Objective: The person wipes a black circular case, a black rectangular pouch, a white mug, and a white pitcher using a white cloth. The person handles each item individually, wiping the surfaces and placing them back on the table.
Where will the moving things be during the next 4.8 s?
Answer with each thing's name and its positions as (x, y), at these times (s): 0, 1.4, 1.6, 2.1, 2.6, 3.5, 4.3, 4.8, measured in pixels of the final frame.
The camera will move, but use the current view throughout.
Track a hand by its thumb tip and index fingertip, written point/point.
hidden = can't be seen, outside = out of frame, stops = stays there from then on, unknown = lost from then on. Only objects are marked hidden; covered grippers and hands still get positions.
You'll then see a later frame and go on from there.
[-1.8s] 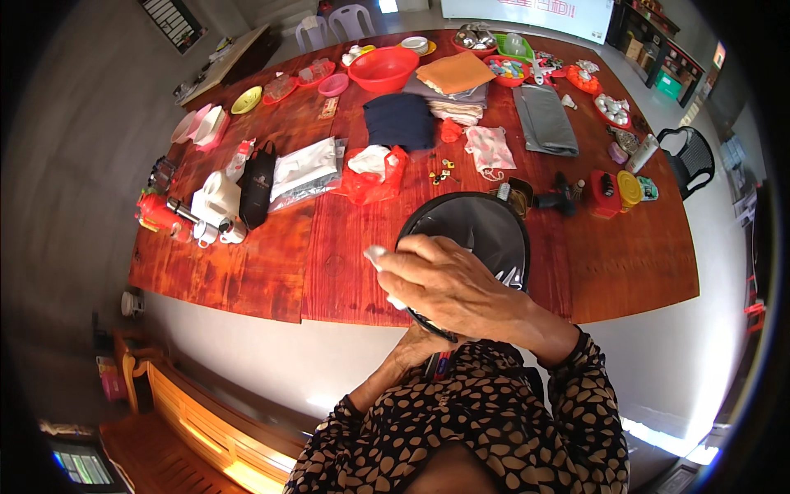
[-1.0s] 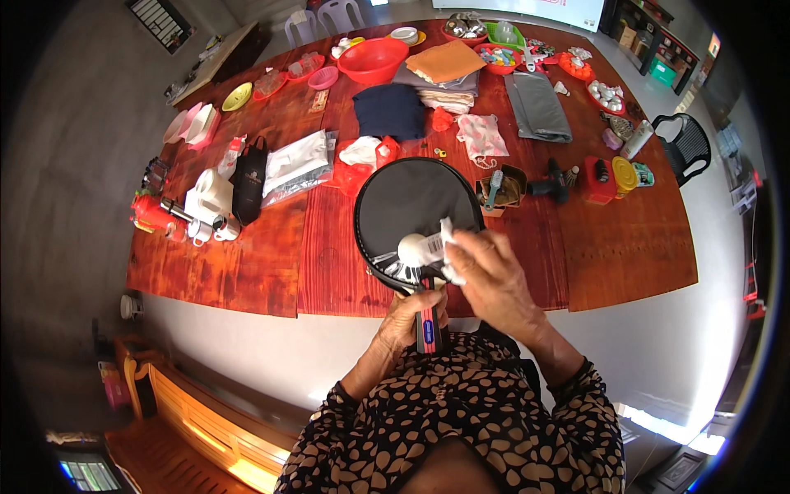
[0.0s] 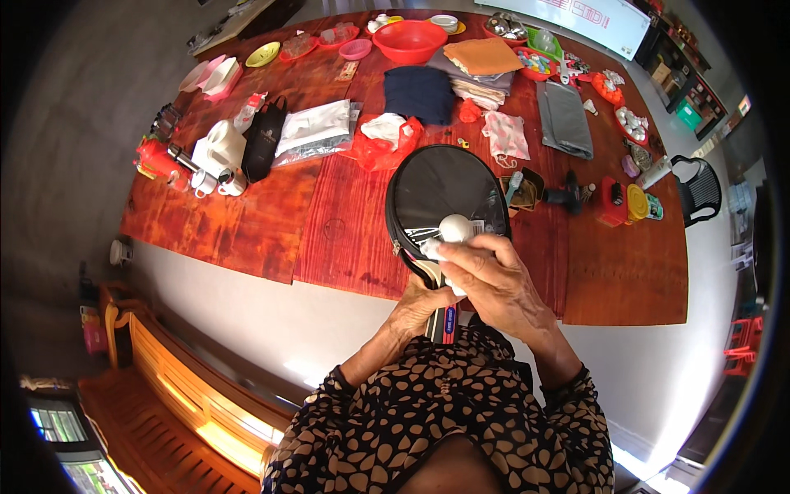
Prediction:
round black table tennis paddle case: (447, 212) (457, 227) (455, 219) (401, 223) (428, 216) (462, 161) stops
crumpled white cloth: (441, 259) (446, 185) (484, 180) (435, 258) (441, 277) (498, 260) (500, 247) (472, 252)
left hand: (462, 293)/(459, 255) (464, 315)/(455, 274) (457, 306)/(450, 279) (414, 280)/(412, 278) (431, 263)/(431, 259) (467, 203)/(462, 197) (467, 204)/(455, 203) (454, 218)/(442, 213)
right hand: (460, 283)/(445, 264) (465, 202)/(448, 173) (491, 197)/(488, 164) (438, 271)/(438, 248) (447, 279)/(440, 267) (505, 259)/(495, 254) (505, 246)/(494, 240) (477, 249)/(467, 244)

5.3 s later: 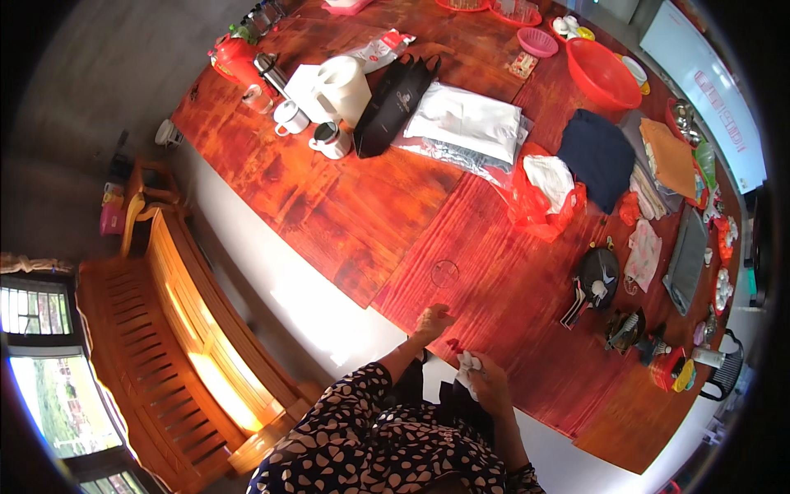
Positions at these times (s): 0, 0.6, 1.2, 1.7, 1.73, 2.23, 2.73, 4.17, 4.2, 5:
crumpled white cloth: (468, 369) (451, 332) (412, 302) (383, 296) (384, 295) (429, 250) (371, 279) (433, 242) (424, 247) (389, 270)
long black bag with gold lettering: (394, 106) (394, 106) (396, 102) (396, 98) (397, 97) (430, 237) (419, 272) (410, 270) stops
left hand: (456, 319)/(448, 309) (427, 248)/(422, 246) (381, 152)/(356, 136) (381, 143)/(379, 143) (380, 145)/(379, 146) (391, 276)/(398, 271) (366, 299)/(367, 294) (366, 292)/(366, 291) stops
right hand: (474, 372)/(470, 357) (456, 333)/(453, 323) (419, 302)/(419, 292) (390, 296)/(391, 289) (390, 295)/(391, 288) (429, 261)/(431, 242) (376, 297)/(374, 285) (431, 256)/(434, 236) (421, 261)/(424, 243) (393, 282)/(395, 266)

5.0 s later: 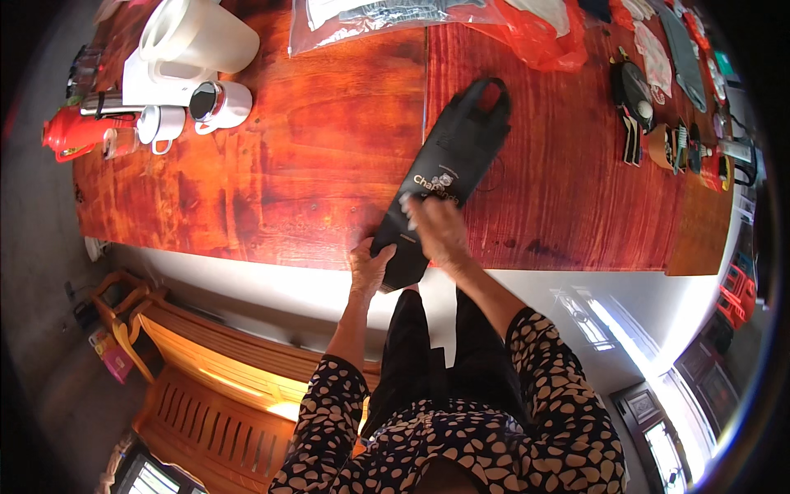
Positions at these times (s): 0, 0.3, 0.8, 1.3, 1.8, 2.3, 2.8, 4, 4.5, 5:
crumpled white cloth: (409, 209) (395, 196) (399, 175) (456, 108) (427, 128) (495, 101) (425, 129) (340, 133) (341, 148) (395, 169)
long black bag with gold lettering: (437, 186) (433, 177) (432, 183) (421, 174) (423, 177) (422, 175) (424, 178) (412, 185) (423, 186) (416, 182)
left hand: (395, 244)/(392, 240) (396, 244)/(393, 240) (390, 246)/(387, 241) (394, 213)/(376, 183) (425, 199)/(413, 169) (426, 198)/(413, 168) (429, 197)/(421, 166) (452, 207)/(426, 186) stops
right hand: (423, 218)/(414, 198) (404, 207)/(393, 189) (412, 180)/(401, 160) (460, 119)/(456, 99) (434, 136)/(425, 112) (496, 103)/(487, 89) (436, 131)/(430, 116) (348, 140)/(334, 125) (348, 153)/(333, 142) (408, 177)/(389, 162)

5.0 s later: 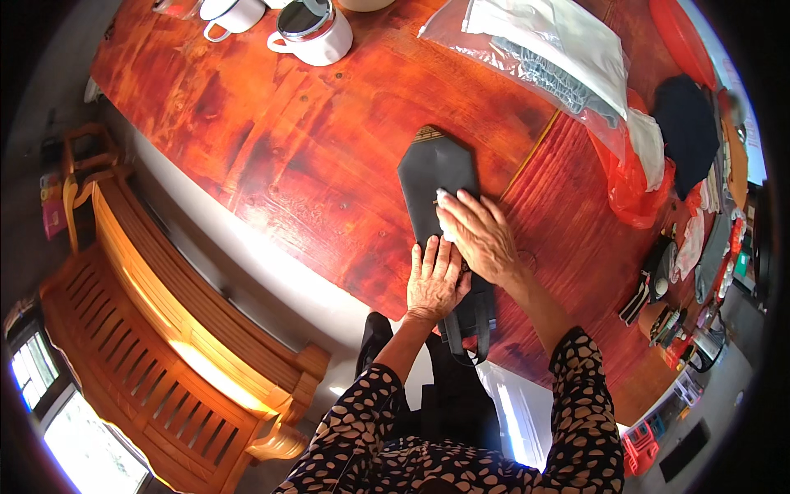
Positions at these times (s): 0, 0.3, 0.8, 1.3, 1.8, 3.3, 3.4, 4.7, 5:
crumpled white cloth: (444, 217) (419, 165) (411, 122) (401, 255) (410, 161) (449, 254) (457, 246) (542, 237) (450, 265)
long black bag with gold lettering: (448, 235) (449, 236) (436, 235) (440, 231) (447, 240) (494, 275) (492, 274) (490, 275) (497, 273)
left hand: (466, 277)/(456, 245) (468, 279)/(459, 246) (457, 330)/(422, 322) (444, 325)/(437, 323) (438, 330)/(434, 327) (424, 322)/(419, 322) (423, 322)/(419, 321) (414, 323)/(432, 305) (416, 319)/(430, 306)
right hand: (451, 232)/(444, 207) (425, 181)/(418, 156) (415, 129)/(419, 107) (413, 274)/(400, 253) (417, 175)/(412, 149) (453, 278)/(455, 261) (459, 272)/(461, 255) (537, 252)/(548, 235) (441, 296)/(440, 278)

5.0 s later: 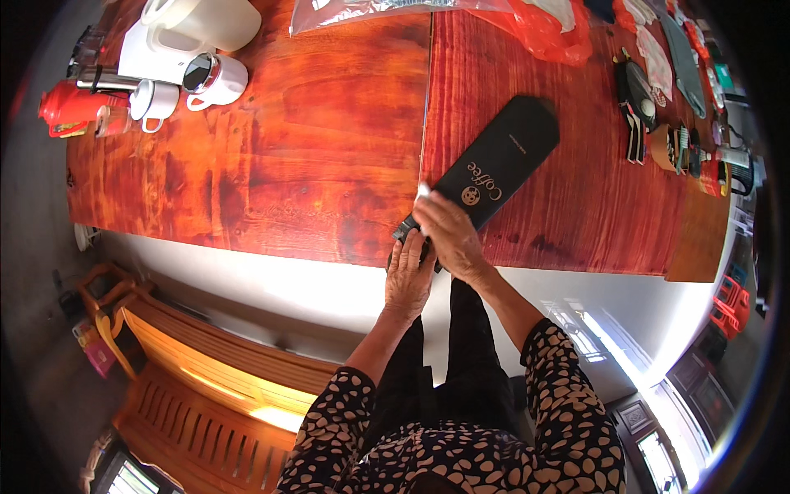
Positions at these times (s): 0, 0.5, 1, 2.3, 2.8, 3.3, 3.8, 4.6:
crumpled white cloth: (423, 193) (483, 135) (531, 103) (453, 231) (432, 191) (486, 122) (495, 199) (357, 144)
long black bag with gold lettering: (478, 180) (472, 186) (467, 187) (481, 178) (481, 176) (474, 184) (441, 207) (430, 207)
left hand: (429, 263)/(434, 244) (425, 273)/(432, 241) (423, 276)/(429, 243) (424, 262)/(426, 238) (434, 267)/(433, 239) (425, 266)/(427, 239) (457, 218)/(419, 183) (472, 219)/(435, 191)
right hand: (433, 225)/(420, 209) (482, 171)/(474, 153) (530, 123)/(534, 104) (455, 262)/(447, 248) (438, 231)/(428, 209) (504, 139)/(490, 122) (495, 216)/(489, 194) (376, 149)/(361, 144)

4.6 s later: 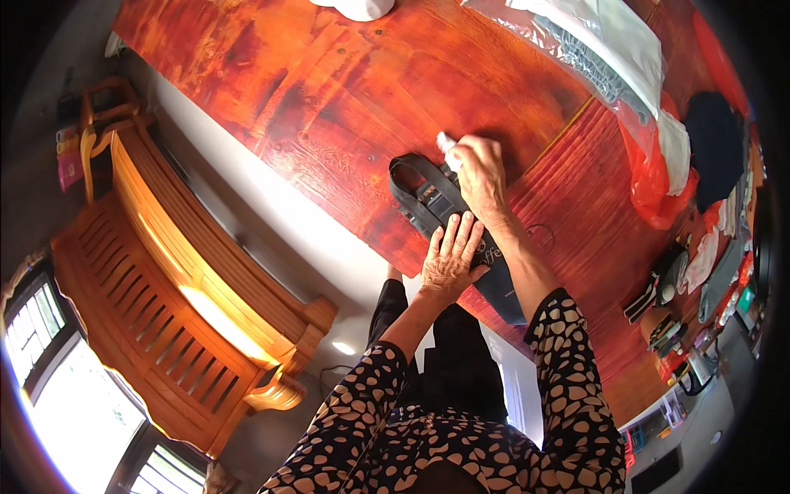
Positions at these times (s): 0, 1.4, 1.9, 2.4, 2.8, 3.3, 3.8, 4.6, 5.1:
crumpled white cloth: (449, 151) (402, 185) (474, 187) (470, 244) (550, 292) (465, 236) (462, 214) (467, 253) (549, 231)
long black bag with gold lettering: (463, 237) (465, 255) (469, 245) (479, 247) (480, 244) (460, 224) (455, 230) (474, 222) (620, 116)
left hand: (488, 271)/(476, 229) (490, 272)/(479, 230) (483, 274)/(481, 227) (463, 245)/(488, 190) (460, 246)/(464, 186) (411, 233)/(382, 214) (410, 244)/(386, 233) (424, 258)/(430, 248) (575, 174)/(575, 163)
right hand: (461, 166)/(454, 155) (402, 174)/(395, 162) (477, 182)/(477, 170) (475, 251)/(479, 239) (548, 291)/(564, 279) (467, 244)/(475, 230) (455, 237)/(458, 222) (472, 275)/(475, 253) (541, 237)/(558, 225)

